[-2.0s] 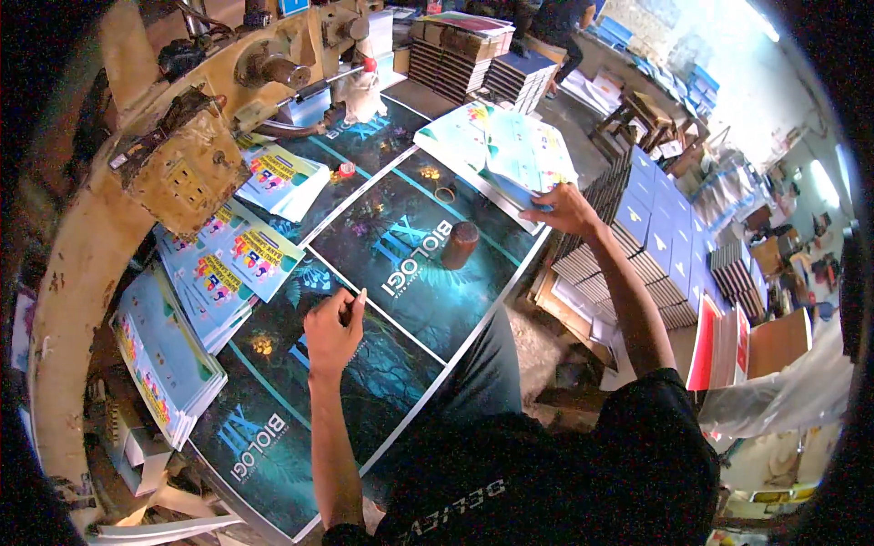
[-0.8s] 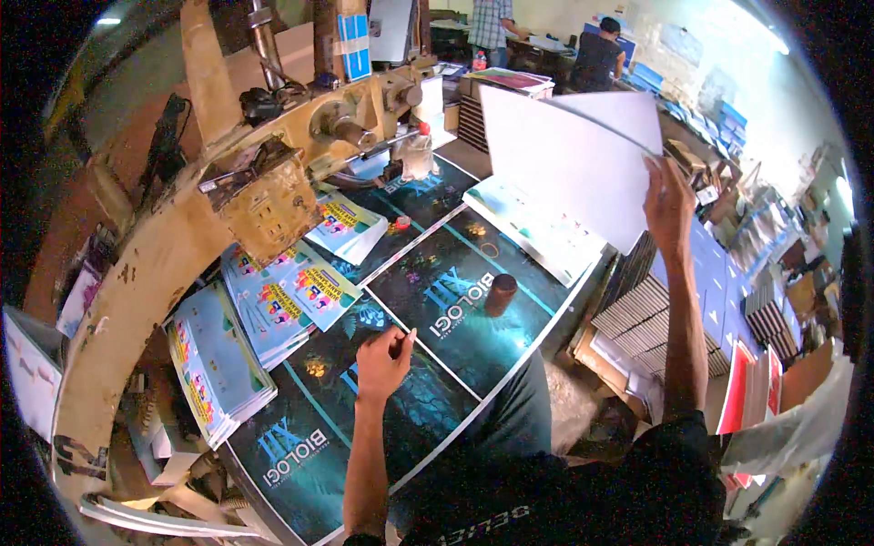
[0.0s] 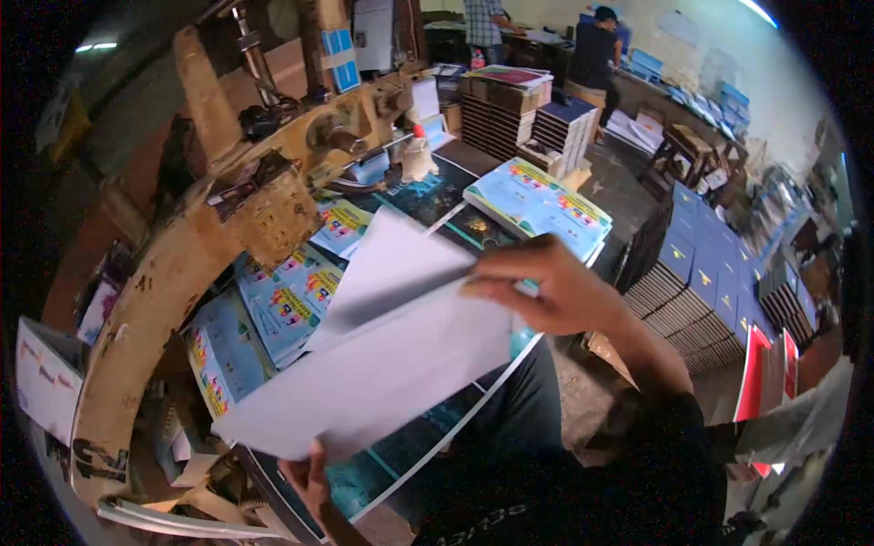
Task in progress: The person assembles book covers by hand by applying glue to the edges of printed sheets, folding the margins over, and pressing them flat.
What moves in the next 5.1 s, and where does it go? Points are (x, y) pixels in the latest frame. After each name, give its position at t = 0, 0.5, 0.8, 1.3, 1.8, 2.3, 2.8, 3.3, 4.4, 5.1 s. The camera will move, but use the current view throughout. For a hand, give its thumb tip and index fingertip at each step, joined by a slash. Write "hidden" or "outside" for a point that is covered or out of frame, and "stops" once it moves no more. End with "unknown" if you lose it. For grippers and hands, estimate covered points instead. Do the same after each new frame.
bunch of blue and yellow printed cover sheets: (382, 348) (396, 402) (395, 407) (388, 404) (394, 407) (387, 402) (389, 414) (389, 424) stops
printed cover sheet with white back: hidden hidden hidden hidden hidden hidden (533, 132) (542, 206) (536, 212) (536, 212)
left hand: (315, 444)/(301, 433) (307, 462)/(298, 446) (311, 467)/(305, 446) stops
right hand: (482, 295)/(468, 287) (484, 426)/(460, 422) (482, 430)/(461, 414) (473, 429)/(465, 423) (481, 433)/(459, 423) (467, 424)/(447, 424) (643, 167)/(639, 149) (566, 264)/(552, 248) (395, 32)/(394, 7) (409, 46)/(410, 23)

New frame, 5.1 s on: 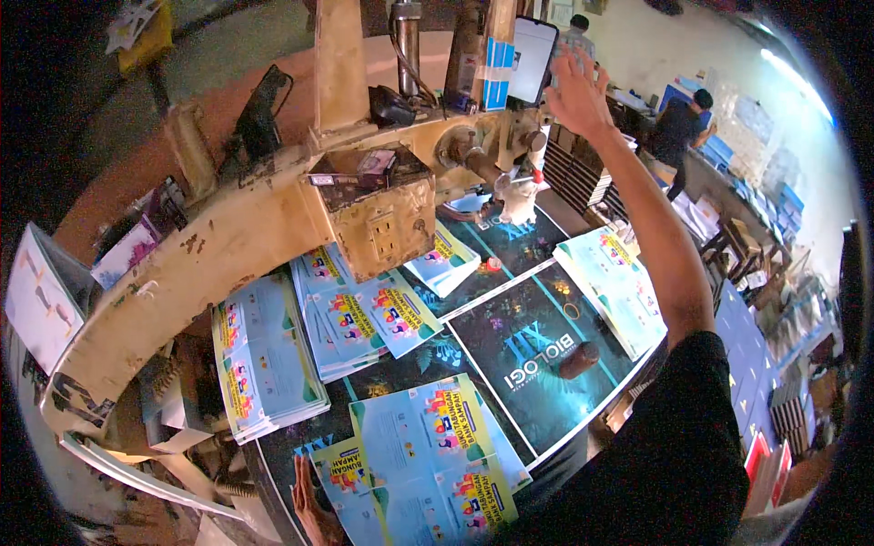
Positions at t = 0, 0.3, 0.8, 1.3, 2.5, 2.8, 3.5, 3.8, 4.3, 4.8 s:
bunch of blue and yellow printed cover sheets: (426, 464) (423, 462) (423, 464) (422, 465) (435, 476) (447, 481) (448, 402) (412, 465) (430, 450) (431, 457)
left hand: (332, 481)/(307, 453) (329, 481)/(303, 453) (329, 482)/(300, 454) (324, 482)/(301, 456) (338, 494)/(346, 475) (337, 501)/(354, 480) (358, 519)/(358, 509) (345, 505)/(352, 490) (353, 503)/(327, 486) (359, 497)/(339, 483)
right hand: (551, 86)/(558, 61) (548, 126)/(549, 102) (544, 120)/(545, 98) (541, 122)/(543, 99) (513, 499)/(482, 480) (536, 481)/(504, 474) (514, 453)/(492, 422) (445, 532)/(412, 501) (524, 428)/(517, 412) (513, 438)/(508, 409)

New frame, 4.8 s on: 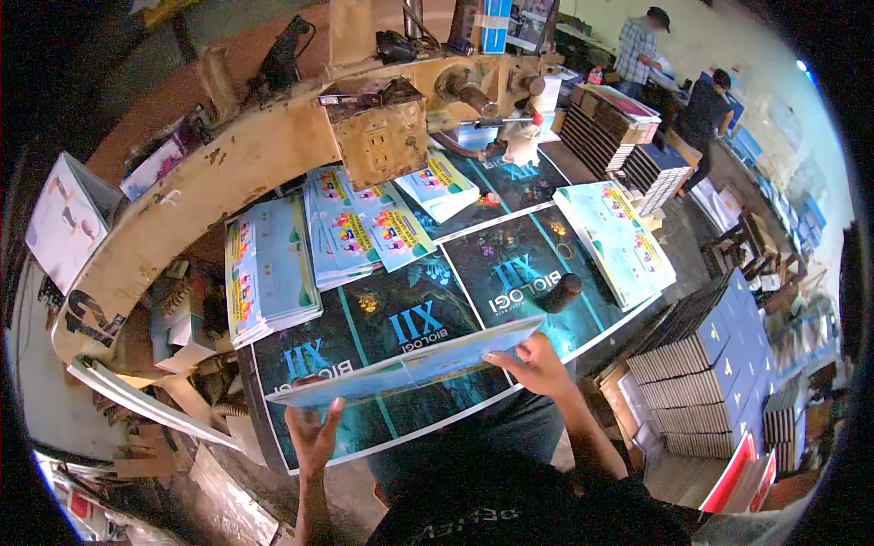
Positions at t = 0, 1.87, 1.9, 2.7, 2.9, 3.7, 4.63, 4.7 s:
bunch of blue and yellow printed cover sheets: (407, 366) (417, 385) (418, 384) (431, 395) stops
left hand: (334, 401)/(318, 386) (315, 415)/(305, 400) (316, 415)/(305, 400) (348, 424)/(343, 428) (349, 429)/(340, 428) (384, 478)/(368, 432) (354, 452)/(356, 425) (351, 450)/(356, 426)
right hand: (488, 358)/(487, 329) (518, 354)/(518, 341) (517, 356)/(519, 343) (514, 365)/(516, 361) (512, 366)/(513, 363) (537, 394)/(510, 373) (524, 397)/(501, 375) (521, 397)/(501, 374)

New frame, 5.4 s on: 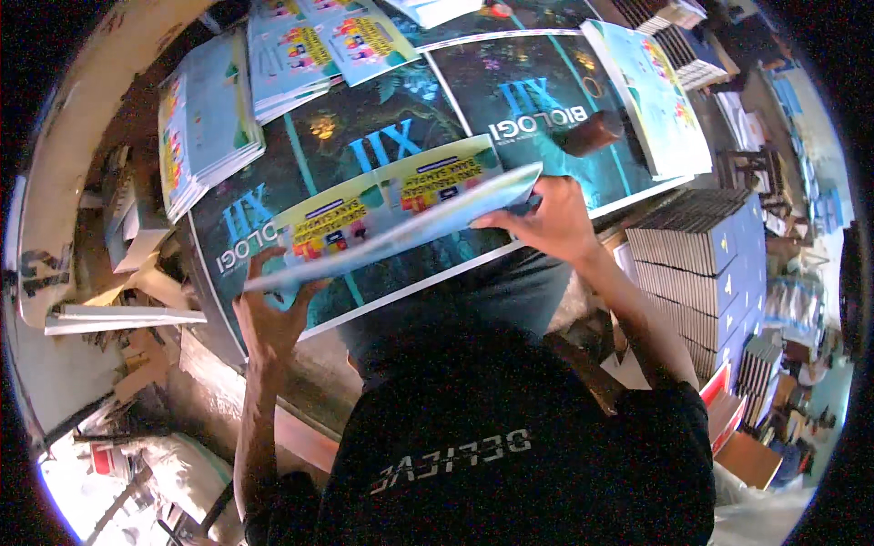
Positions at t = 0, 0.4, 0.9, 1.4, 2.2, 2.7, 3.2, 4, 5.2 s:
bunch of blue and yellow printed cover sheets: (393, 221) (388, 205) (381, 203) (397, 202) (377, 204) (385, 203) (390, 200) (392, 202) (400, 195)
brown cylindrical pressing block: (591, 134) (591, 134) (591, 134) (599, 136) (422, 225) (444, 220) (458, 206) (506, 191) (532, 198)
left hand: (322, 283)/(284, 251) (325, 258)/(264, 220) (401, 177)/(379, 116) (396, 167)/(359, 120) (362, 165)/(322, 120) (384, 163)/(347, 125) (431, 161)/(410, 107) (468, 156)/(449, 107) (494, 162)/(477, 110)
right hand: (485, 223)/(504, 189) (472, 201)/(505, 151) (470, 205)/(492, 162) (571, 77)/(601, 76) (379, 205)/(385, 200) (397, 167)/(404, 215) (404, 165)/(437, 214) (474, 133)/(514, 202) (513, 133)/(536, 199)

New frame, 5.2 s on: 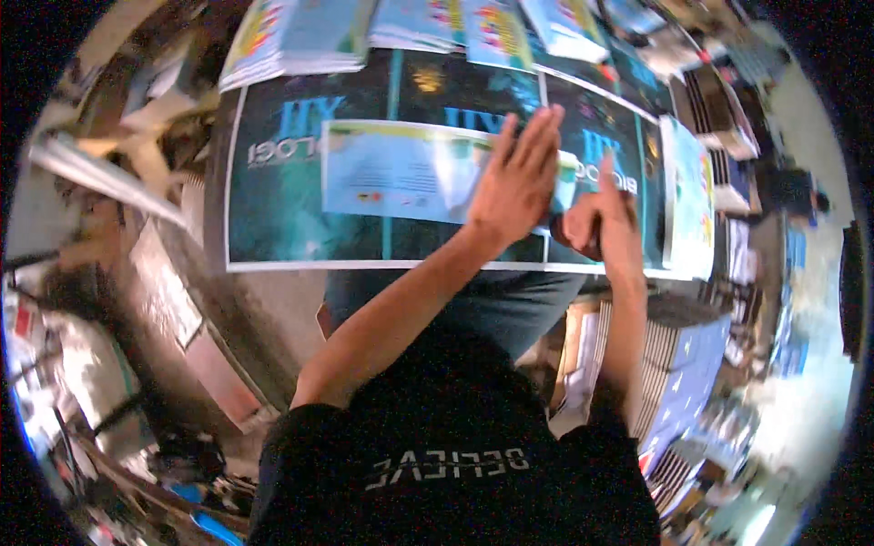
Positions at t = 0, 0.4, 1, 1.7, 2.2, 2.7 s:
bunch of blue and yellow printed cover sheets: (448, 175) (437, 164) (429, 166) (441, 167) (430, 169) (425, 169)
brown cylindrical pressing block: (574, 227) (427, 201) (394, 202) (362, 204) (339, 206) (328, 208)
left hand: (546, 184)/(554, 134) (552, 164)/(559, 121) (539, 160)/(526, 102) (485, 148)/(477, 99) (500, 142)/(458, 72) (489, 138)/(455, 72)
right hand: (595, 167)/(585, 228) (411, 177)/(435, 187) (379, 178)/(376, 140) (352, 175)/(370, 145) (315, 170)/(345, 141) (303, 169)/(330, 139)

